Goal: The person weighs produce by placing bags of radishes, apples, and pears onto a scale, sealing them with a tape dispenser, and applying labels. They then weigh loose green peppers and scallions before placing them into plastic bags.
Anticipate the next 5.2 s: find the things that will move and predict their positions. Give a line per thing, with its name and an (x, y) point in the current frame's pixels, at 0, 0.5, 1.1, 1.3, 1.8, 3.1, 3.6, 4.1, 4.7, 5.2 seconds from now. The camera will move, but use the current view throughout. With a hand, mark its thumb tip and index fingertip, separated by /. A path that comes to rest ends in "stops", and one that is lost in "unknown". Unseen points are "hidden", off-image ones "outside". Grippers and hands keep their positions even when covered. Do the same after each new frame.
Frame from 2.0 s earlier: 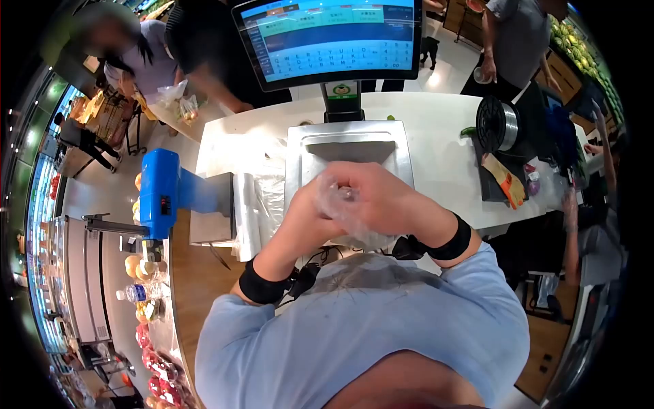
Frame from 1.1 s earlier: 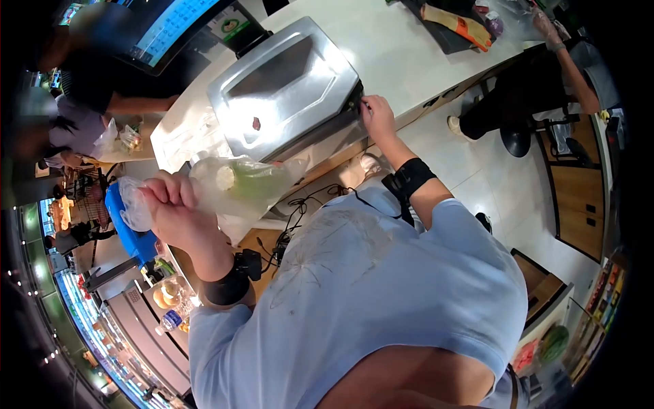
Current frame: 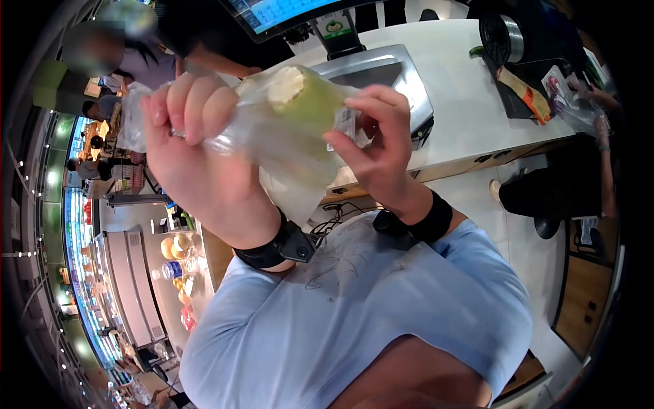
clear bag with pale green vegetable: (291, 123) (282, 121) (292, 176) (268, 189) (233, 224) (210, 228) (221, 130) (248, 86) (215, 81) (215, 81)
white printed price label: (344, 125) (322, 126) (302, 210) (276, 206) (242, 202) hidden hidden hidden hidden hidden
small dark red peel scrap: (332, 120) (332, 120) (332, 120) (332, 120) (332, 120) (332, 120) (332, 120) (332, 120) (274, 102) hidden
left hand: (147, 94)/(155, 123) (144, 89)/(149, 116) (237, 70)/(239, 109) (216, 123)/(209, 125) (188, 195)/(184, 190) (168, 207)/(163, 211) (182, 102)/(193, 107) (210, 54)/(222, 59) (209, 99)/(205, 95) (256, 212)/(258, 209)
right hand: (330, 135)/(352, 99) (315, 140)/(317, 110) (292, 130)/(260, 137) (245, 176)/(228, 182) (215, 214)/(205, 198) (199, 213)/(196, 212) (234, 121)/(236, 102) (343, 115)/(340, 109) (274, 103)/(270, 103) (279, 104)/(281, 105)

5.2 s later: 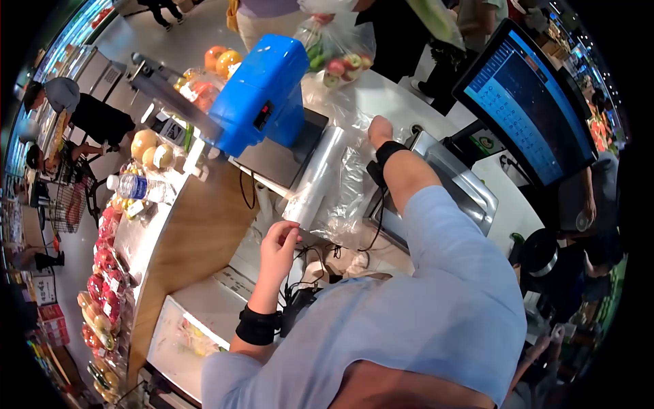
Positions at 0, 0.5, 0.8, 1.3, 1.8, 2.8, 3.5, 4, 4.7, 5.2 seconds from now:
clear bag of small red-yellow apples: (344, 67) (344, 67) (393, 126) (407, 118) (396, 138) (465, 232) (468, 233) stops
left hand: (294, 231)/(297, 227) (263, 213)/(282, 217) (216, 277)/(222, 277) (225, 320)/(228, 323) (195, 302)/(201, 302) (371, 256)/(363, 247) (517, 148)/(525, 140) (523, 111)/(529, 101) (493, 232)/(506, 188) (490, 201)/(488, 196)
right hand: (375, 124)/(374, 125) (283, 259)/(276, 246) (390, 109)/(405, 97) (404, 80)/(406, 81) (467, 84)/(462, 83) (540, 219)/(544, 205) (476, 269)/(470, 274) (475, 269)/(471, 275) (507, 245)/(517, 231) (507, 265)/(510, 260)

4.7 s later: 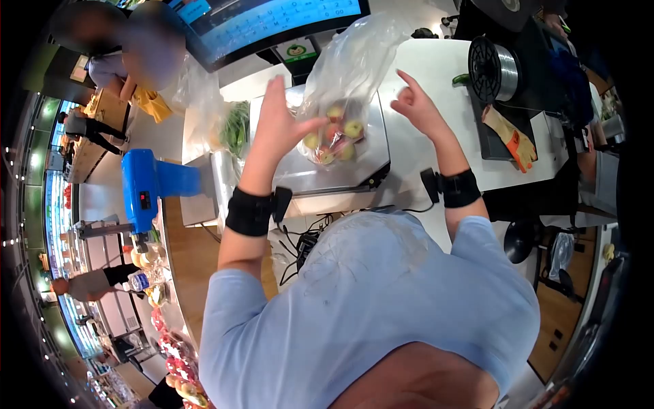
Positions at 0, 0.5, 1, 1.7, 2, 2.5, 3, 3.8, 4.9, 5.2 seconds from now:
clear bag of small red-yellow apples: (333, 135) (333, 132) (306, 149) (264, 196) (254, 220) (213, 239) (232, 203) (188, 250) (167, 256) (177, 253)
white printed price label: hidden hidden (387, 185) (400, 178) (271, 196) (225, 212) (248, 203) (185, 260) hidden hidden
left hand: (319, 118)/(279, 78) (309, 94)/(310, 91) (224, 102)/(242, 121) (168, 150)/(185, 179) (148, 171)/(171, 199) (112, 204)/(139, 231) (143, 149)/(159, 156) (147, 234)/(144, 234) (129, 242)/(129, 244) (134, 222)/(133, 217)
right hand: (392, 103)/(397, 77) (380, 126)/(379, 118) (383, 184)/(386, 179) (402, 178)/(403, 172) (273, 199)/(283, 171) (228, 222)/(221, 165) (265, 187)/(239, 160) (170, 238)/(166, 231) (153, 245)/(157, 243) (156, 231)/(159, 231)

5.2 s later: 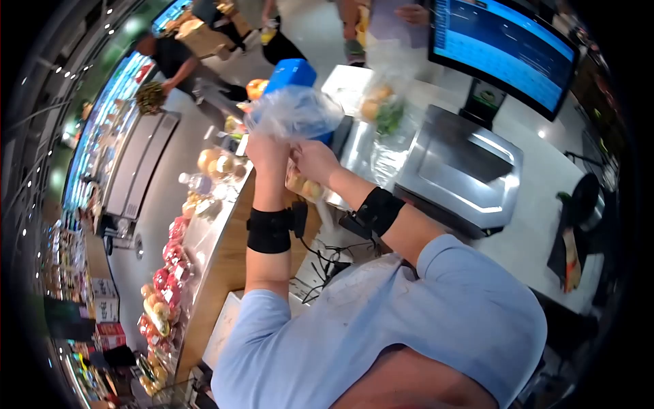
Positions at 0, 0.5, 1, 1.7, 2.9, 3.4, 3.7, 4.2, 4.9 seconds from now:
clear bag of small red-yellow apples: (305, 184) (403, 125) (407, 101) (404, 3) stops
clear bag of green peppers: (389, 117) (389, 117) (405, 121) (431, 130) (466, 162) (466, 162) (466, 162) (466, 162) (479, 168)
left hand: (286, 122)/(282, 117) (369, 102)/(364, 101) (404, 108)/(402, 104) (413, 94)/(419, 106) (538, 317)/(544, 327) (507, 266)/(535, 262) (457, 214)/(477, 194) (438, 129)/(427, 122) (472, 112)/(469, 127)
right hand: (294, 148)/(293, 150) (398, 88)/(393, 100) (400, 74)/(404, 73) (517, 125)/(511, 108) (497, 91)/(500, 86) (461, 42)/(462, 34) (477, 63)/(483, 57) (517, 253)/(517, 252) (494, 240)/(497, 238)

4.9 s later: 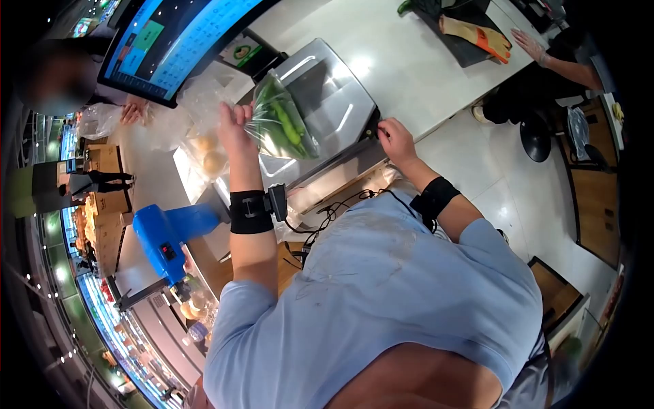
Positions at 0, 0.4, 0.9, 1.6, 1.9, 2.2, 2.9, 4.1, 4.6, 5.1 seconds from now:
clear bag of green peppers: (279, 123) (259, 128) (249, 124) (207, 155) (227, 156) (244, 166) (231, 277) (228, 262) (225, 142) (195, 152)
white printed price label: (376, 130) (392, 132) (257, 139) (218, 169) (233, 173) (225, 228) (222, 278) hidden (211, 146) hidden
left hand: (220, 104)/(234, 114) (185, 128)/(203, 143) (151, 152)/(175, 157) (120, 214)/(132, 205) (109, 214)/(120, 187) (133, 149)/(144, 148) (175, 279)/(169, 278) (162, 279)/(161, 279) (190, 182)/(186, 188) (187, 144)/(191, 142)
right hand: (381, 130)/(381, 125) (397, 120)/(398, 121) (267, 129)/(262, 114) (230, 196)/(188, 120) (253, 121)/(212, 124) (258, 211)/(229, 172) (198, 280)/(204, 275) (191, 274)/(195, 272) (182, 137)/(195, 131) (160, 145)/(168, 133)

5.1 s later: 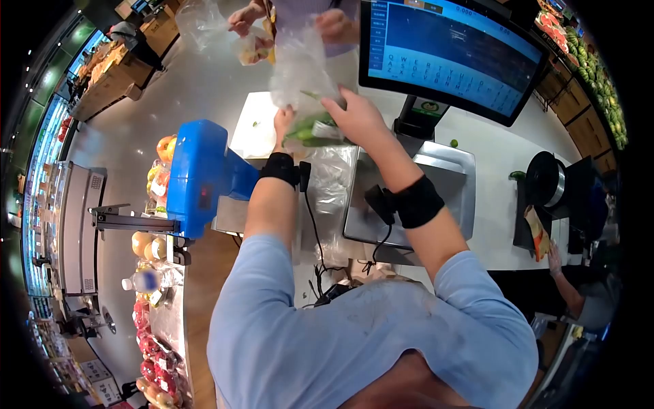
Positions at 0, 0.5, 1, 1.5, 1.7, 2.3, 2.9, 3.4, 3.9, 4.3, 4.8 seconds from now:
clear bag of green peppers: (312, 129) (290, 99) (267, 69) stops
clear bag of two yellow pears: (314, 154) (330, 172) (444, 205) (441, 197) (440, 200) (440, 200) (440, 200) (440, 200) (451, 209) (438, 208) (440, 220)
white printed price label: hidden hidden hidden hidden hidden hidden hidden hidden hidden (457, 253) (470, 259)
left hand: (292, 105)/(295, 107) (284, 116)/(297, 119) (453, 157)/(457, 176) (453, 211)/(443, 177) (431, 193)/(424, 167) (417, 114)/(414, 100) (414, 68)/(416, 54) (436, 250)/(435, 238) (474, 195)/(460, 175) (442, 156)/(440, 182) (420, 155)/(436, 193)
right hand: (332, 104)/(342, 101) (356, 193)/(372, 149) (449, 226)/(461, 190) (456, 229)/(467, 195) (461, 232)/(477, 197) (472, 244)/(468, 250) (473, 243)/(470, 250) (475, 248)/(472, 249) (455, 257)/(462, 251) (455, 254)/(459, 253) (478, 255)/(478, 255)

